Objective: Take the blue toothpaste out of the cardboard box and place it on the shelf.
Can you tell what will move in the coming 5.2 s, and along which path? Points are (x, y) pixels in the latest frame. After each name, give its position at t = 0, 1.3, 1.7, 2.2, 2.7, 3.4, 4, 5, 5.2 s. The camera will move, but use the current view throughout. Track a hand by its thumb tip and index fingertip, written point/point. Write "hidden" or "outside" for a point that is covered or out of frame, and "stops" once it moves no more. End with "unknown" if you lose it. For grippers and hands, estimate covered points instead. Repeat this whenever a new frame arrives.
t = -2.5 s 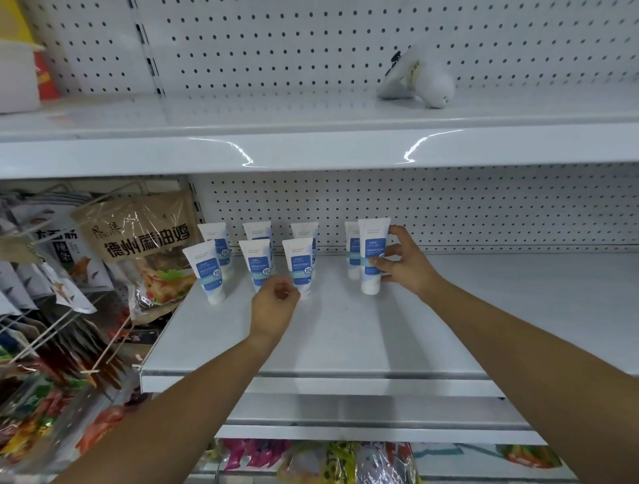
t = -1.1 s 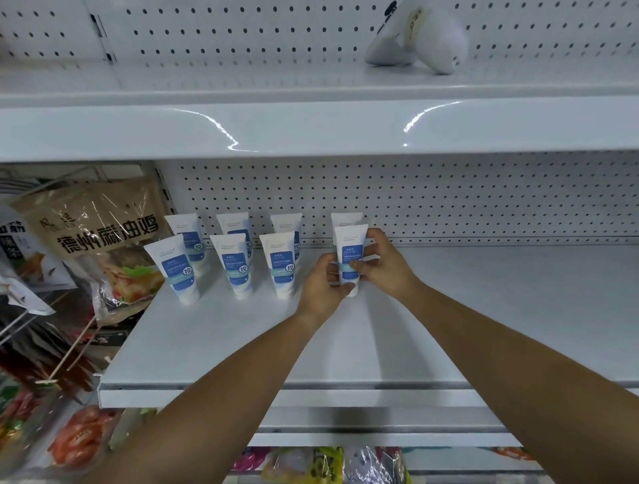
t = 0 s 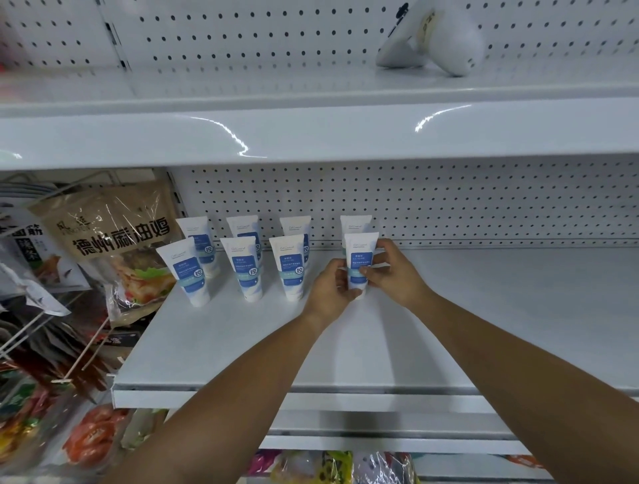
left hand: (359, 291)/(351, 269) (162, 387)/(146, 361) outside outside outside outside outside outside outside
right hand: (358, 268)/(368, 248) (231, 351)/(226, 324) (54, 454)/(57, 422) outside outside outside outside outside outside

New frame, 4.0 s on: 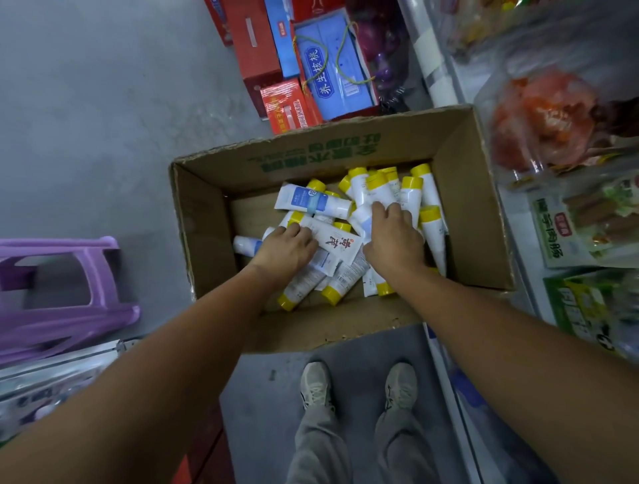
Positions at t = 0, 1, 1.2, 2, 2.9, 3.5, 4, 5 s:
white and blue toothpaste tube: (313, 257) (326, 188) (357, 128) hidden hidden hidden hidden hidden
white and blue toothpaste tube: (363, 220) (498, 179) (587, 181) hidden hidden hidden hidden hidden
left hand: (285, 265)/(297, 253) (318, 233)/(315, 199) (345, 195)/(355, 150) unknown
right hand: (371, 244)/(376, 208) (475, 208)/(499, 150) (597, 176)/outside unknown

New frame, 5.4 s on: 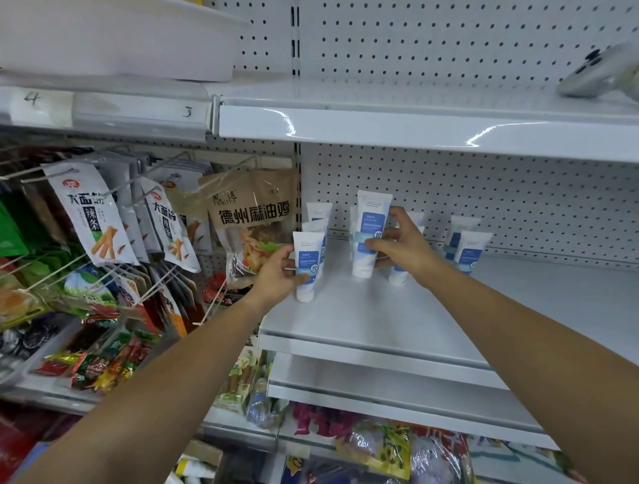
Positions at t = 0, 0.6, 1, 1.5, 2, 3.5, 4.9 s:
white and blue toothpaste tube: (369, 234) (370, 231) (373, 237) (378, 236) (373, 241) (364, 269) (367, 269)
left hand: (309, 279)/(302, 254) (307, 280)/(301, 259) (306, 283)/(300, 262) (244, 233)/(256, 227) (374, 280)/(360, 251) (368, 294)/(355, 274) (365, 297)/(339, 270)
right hand: (367, 247)/(375, 219) (367, 243)/(376, 215) (371, 248)/(378, 219) (377, 247)/(385, 217) (370, 254)/(377, 223) (362, 276)/(369, 250) (399, 291)/(404, 274)

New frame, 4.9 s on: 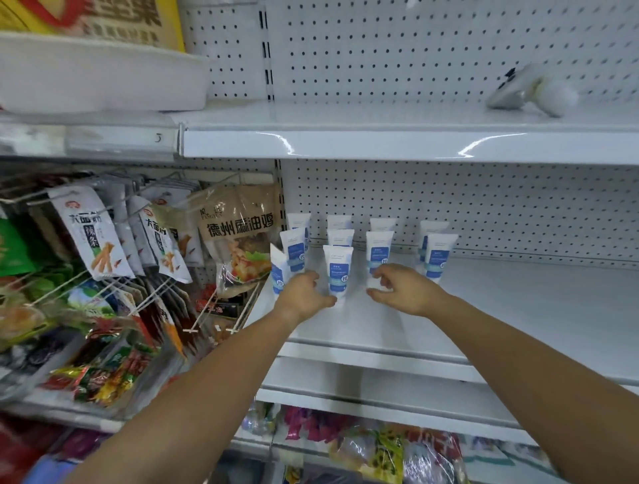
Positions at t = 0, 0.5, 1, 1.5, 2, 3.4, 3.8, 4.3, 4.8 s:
left hand: (337, 298)/(315, 275) (348, 320)/(324, 302) (283, 361)/(261, 351) (106, 464)/(89, 459) outside outside outside outside outside
right hand: (367, 290)/(374, 276) (379, 308)/(383, 287) (319, 347)/(317, 321) (153, 434)/(156, 407) outside outside outside outside outside

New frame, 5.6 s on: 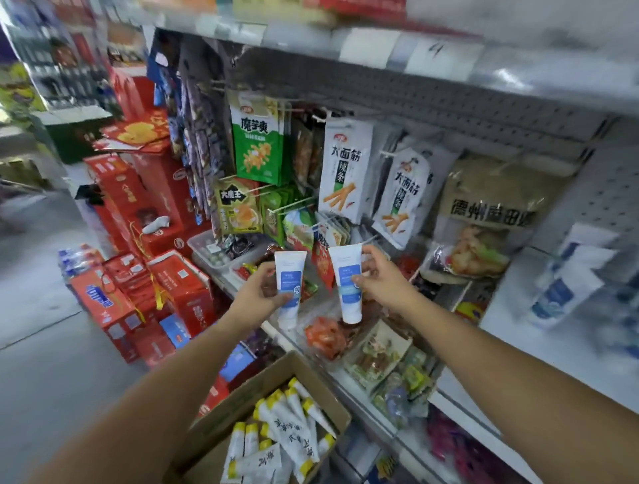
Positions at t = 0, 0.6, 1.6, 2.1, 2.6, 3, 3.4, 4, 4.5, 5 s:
white and blue toothpaste tube: (290, 287) (415, 240) outside outside outside outside outside outside outside outside
white and blue toothpaste tube: (348, 282) (499, 247) outside outside outside outside outside outside outside outside
left hand: (291, 297)/(285, 271) (406, 247)/(392, 203) outside outside outside outside outside outside outside outside
right hand: (352, 276)/(352, 253) (496, 238)/(502, 207) outside outside outside outside outside outside outside outside

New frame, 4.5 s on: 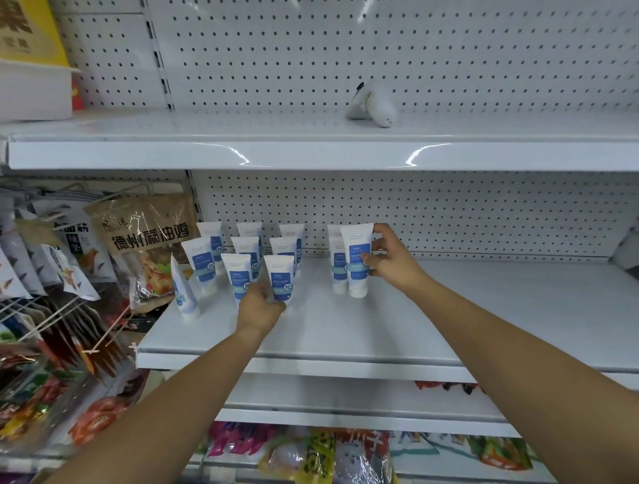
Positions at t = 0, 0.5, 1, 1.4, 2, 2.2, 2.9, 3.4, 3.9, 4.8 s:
white and blue toothpaste tube: (357, 259) (357, 257) (352, 261) (345, 272) (342, 280) stops
left hand: (283, 302)/(272, 287) (336, 299)/(322, 280) (354, 286)/(343, 263) (348, 295)/(337, 275) (346, 303)/(335, 283) (347, 303)/(337, 283) (347, 305)/(337, 285) (349, 299)/(318, 262) (342, 267)/(317, 247) (43, 373)/(16, 365)
right hand: (361, 255)/(364, 233) (360, 254)/(362, 229) (356, 256)/(359, 236) (348, 269)/(350, 248) (348, 277)/(348, 257) (350, 277)/(350, 258) (348, 277)/(351, 261) (358, 273)/(364, 261) (370, 260)/(375, 237) (87, 337)/(101, 309)

